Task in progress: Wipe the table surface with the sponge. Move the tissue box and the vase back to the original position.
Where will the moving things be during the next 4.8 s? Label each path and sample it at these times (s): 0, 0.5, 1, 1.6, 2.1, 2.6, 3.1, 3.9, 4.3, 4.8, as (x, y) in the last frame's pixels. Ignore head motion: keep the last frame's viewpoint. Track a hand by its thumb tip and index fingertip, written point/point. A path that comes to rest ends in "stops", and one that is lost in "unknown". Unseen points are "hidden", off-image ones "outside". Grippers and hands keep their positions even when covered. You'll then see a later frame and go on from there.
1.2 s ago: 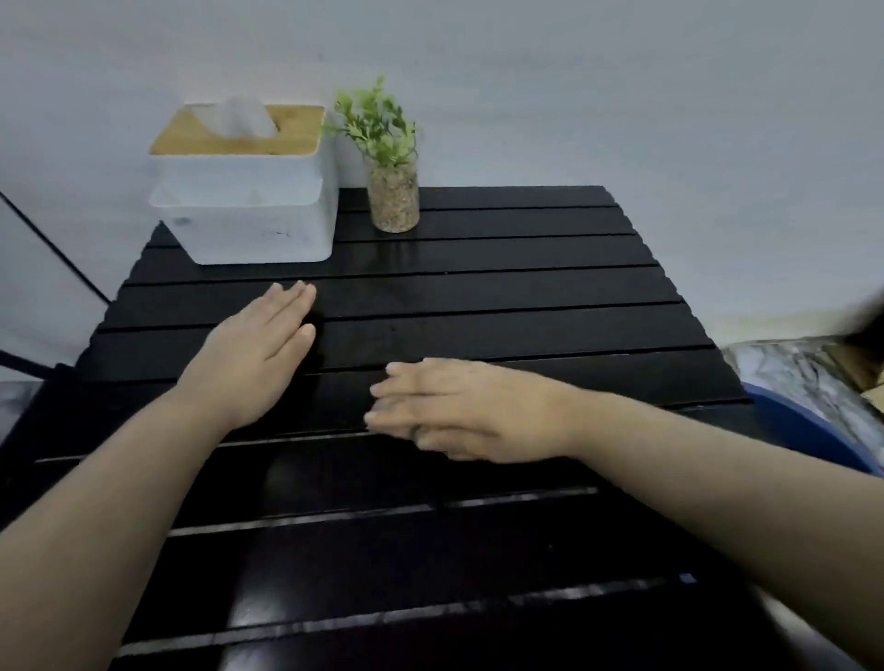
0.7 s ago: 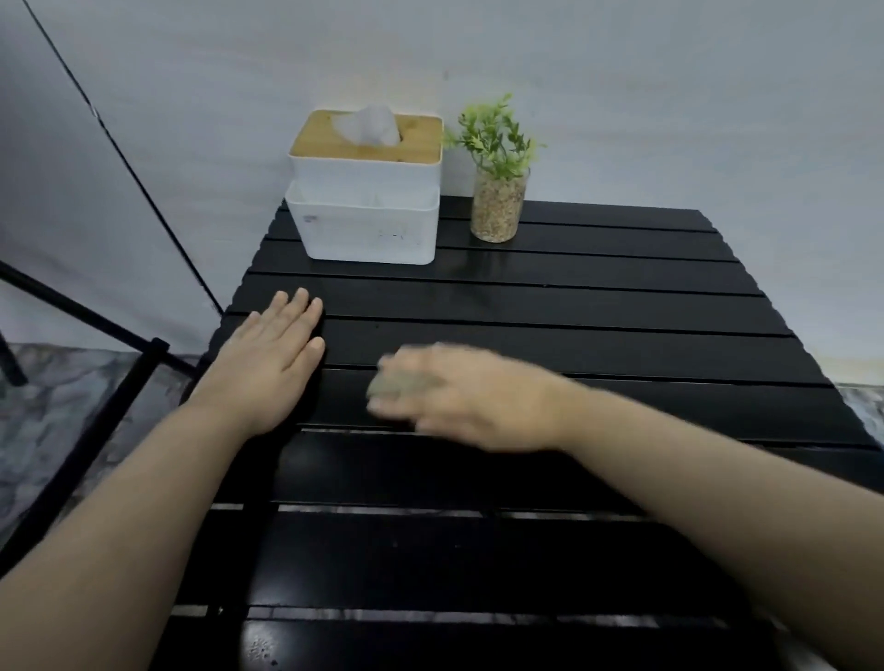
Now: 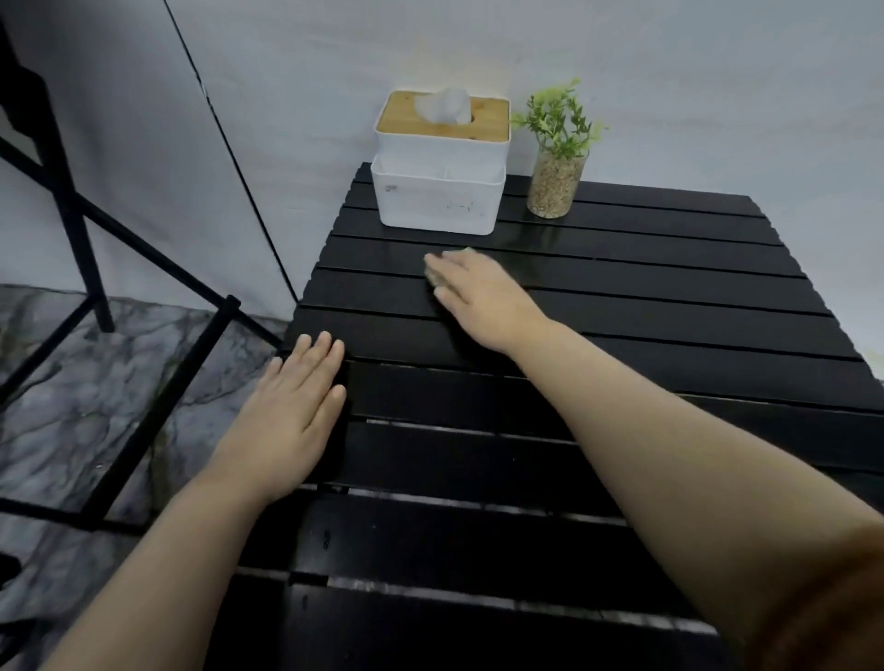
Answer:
gray-brown sponge: (438, 278) (473, 382) (603, 413) (748, 559) (856, 525) outside hidden hidden hidden hidden
small glass vase with green plant: (555, 174) (555, 174) (555, 174) (555, 174) (555, 174) (555, 174) (555, 174) (664, 187) (741, 185) (742, 184)
left hand: (347, 383)/(339, 331) (282, 518)/(282, 435) (320, 540)/(314, 459) (647, 547)/(614, 463) (776, 564)/(733, 478) (879, 573)/(827, 482) (529, 133)/(513, 95) (502, 148)/(492, 125) (504, 148)/(495, 124) (415, 115)/(397, 108)
right hand: (439, 285)/(435, 256) (471, 393)/(464, 345) (594, 431)/(593, 386) (757, 612)/(707, 542) (852, 562)/(820, 502) outside (618, 198)/(629, 169) (643, 176)/(683, 161) (720, 192)/(780, 193) (482, 130)/(512, 114)

